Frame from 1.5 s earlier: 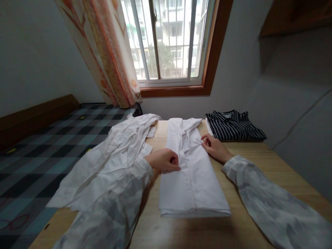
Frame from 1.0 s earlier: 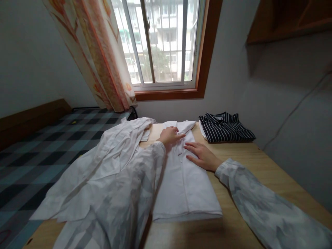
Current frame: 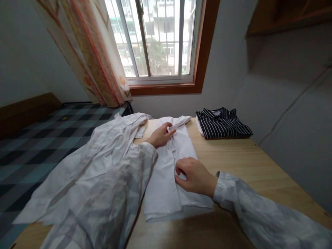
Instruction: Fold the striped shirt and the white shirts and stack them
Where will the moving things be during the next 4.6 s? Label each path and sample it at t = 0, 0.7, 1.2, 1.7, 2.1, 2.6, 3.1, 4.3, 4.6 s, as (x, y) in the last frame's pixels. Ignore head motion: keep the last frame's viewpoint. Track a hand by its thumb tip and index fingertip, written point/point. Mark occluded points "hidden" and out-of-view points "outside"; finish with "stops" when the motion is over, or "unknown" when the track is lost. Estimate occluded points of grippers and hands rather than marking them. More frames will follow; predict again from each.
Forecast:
left hand: (175, 132)/(173, 129) (159, 161)/(152, 164) (153, 158)/(148, 162) (153, 164)/(148, 158) (156, 172)/(149, 164) (168, 166)/(165, 170) (181, 171)/(176, 173) (169, 171)/(171, 171) (172, 179)/(181, 167)
right hand: (175, 176)/(179, 176) (164, 165)/(165, 159) (158, 173)/(156, 165) (157, 175)/(154, 167) (167, 183)/(164, 177) (180, 134)/(176, 131) (176, 130)/(172, 129) (173, 132)/(171, 130) (169, 138)/(172, 127)

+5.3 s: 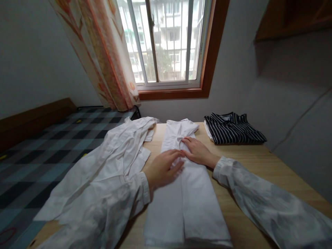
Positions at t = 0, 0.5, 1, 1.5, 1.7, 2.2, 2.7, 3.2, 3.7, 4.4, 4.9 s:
white button-up shirt: (185, 177) (184, 177) (185, 178) (185, 177) (185, 176) (185, 174) (184, 173) (182, 171) (182, 169) (182, 172) (182, 173)
left hand: (183, 164)/(186, 159) (179, 146)/(177, 148) (183, 146)/(179, 148) (183, 151)/(184, 142) (182, 151)/(183, 146) (182, 157)/(182, 151) (179, 141)/(179, 142) (172, 130)/(172, 125) (172, 124)/(170, 126) (177, 131)/(172, 132) (180, 128)/(177, 131)
right hand: (182, 150)/(180, 140) (182, 137)/(182, 138) (182, 142)/(177, 137) (187, 146)/(182, 140) (194, 134)/(188, 127) (191, 123)/(188, 123) (183, 125)/(181, 122) (179, 126)/(180, 122) (182, 126)/(181, 123) (181, 125)/(181, 126) (184, 138)/(183, 137)

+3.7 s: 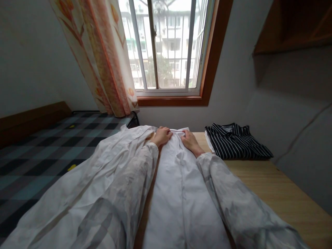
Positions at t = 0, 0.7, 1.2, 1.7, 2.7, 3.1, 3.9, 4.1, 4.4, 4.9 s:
white button-up shirt: (181, 185) (181, 190) (182, 192) (182, 198) (183, 199) (185, 200) (191, 196) (191, 202) (189, 197) (187, 189)
left hand: (172, 133)/(170, 135) (176, 142)/(171, 143) (180, 139)/(177, 142) (184, 156)/(179, 154) (182, 155)/(181, 153) (190, 174)/(186, 156) (183, 161)/(184, 153) (190, 179)/(188, 160) (183, 157)/(183, 157) (182, 136)/(179, 132)
right hand: (183, 136)/(181, 133) (182, 135)/(181, 136) (184, 150)/(184, 150) (184, 153)/(182, 153) (185, 153)/(185, 151) (186, 157)/(184, 157) (188, 176)/(184, 159) (190, 181)/(185, 162) (191, 155)/(188, 154) (183, 148)/(182, 145)

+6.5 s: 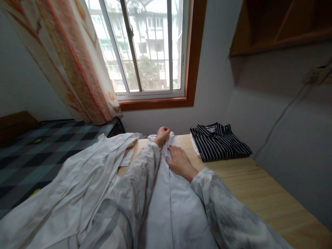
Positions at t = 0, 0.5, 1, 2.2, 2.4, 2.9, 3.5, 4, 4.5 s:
white button-up shirt: (172, 189) (172, 190) (170, 191) (172, 209) (172, 212) (173, 211) (176, 219) (174, 199) (174, 206)
left hand: (171, 130)/(171, 132) (171, 132)/(170, 134) (172, 140)/(175, 137) (170, 167)/(165, 154) (170, 179)/(165, 160) (172, 184)/(163, 162) (175, 227)/(165, 182) (170, 208)/(167, 178) outside/(156, 235)
right hand: (167, 157)/(167, 149) (167, 157)/(167, 149) (167, 157)/(167, 148) (168, 157)/(166, 149) (165, 155)/(164, 146) (162, 149)/(162, 141) (188, 218)/(180, 185) (183, 194)/(176, 172) outside/(195, 215)

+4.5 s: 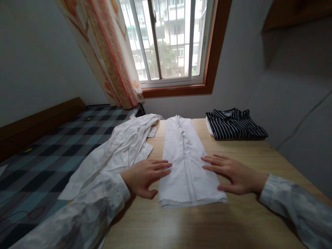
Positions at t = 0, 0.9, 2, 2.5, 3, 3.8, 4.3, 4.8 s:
white button-up shirt: (187, 160) (184, 154) (184, 146) (184, 146) (184, 146) (187, 154) stops
left hand: (157, 193)/(174, 174) (171, 165)/(166, 174) (170, 138)/(170, 137) (169, 137)/(168, 136) (169, 135)/(172, 135) (167, 139)/(166, 142) (170, 133)/(167, 135) (163, 131)/(163, 135)
right hand: (217, 189)/(202, 168) (210, 166)/(210, 175) (196, 136)/(195, 136) (196, 134)/(196, 134) (197, 133)/(195, 138) (199, 144)/(198, 139) (190, 129)/(191, 129) (194, 128)/(194, 130)

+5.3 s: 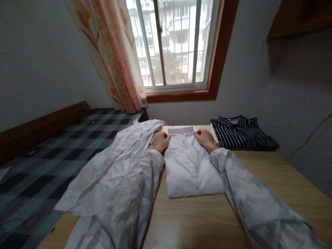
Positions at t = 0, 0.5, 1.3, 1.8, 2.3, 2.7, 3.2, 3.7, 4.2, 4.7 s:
left hand: (169, 136)/(168, 139) (171, 137)/(171, 135) (176, 140)/(176, 136) (175, 137)/(175, 137) (179, 139)/(178, 138) (173, 135)/(171, 137) (178, 143)/(178, 143) (169, 139)/(164, 136) (182, 158)/(174, 158) (181, 163)/(180, 151)
right hand: (195, 133)/(196, 136) (197, 132)/(195, 131) (195, 133)/(196, 133) (193, 133)/(194, 134) (189, 139)/(187, 139) (187, 141)/(183, 136) (193, 138)/(190, 137) (194, 133)/(195, 127) (191, 153)/(194, 154) (196, 157)/(197, 155)

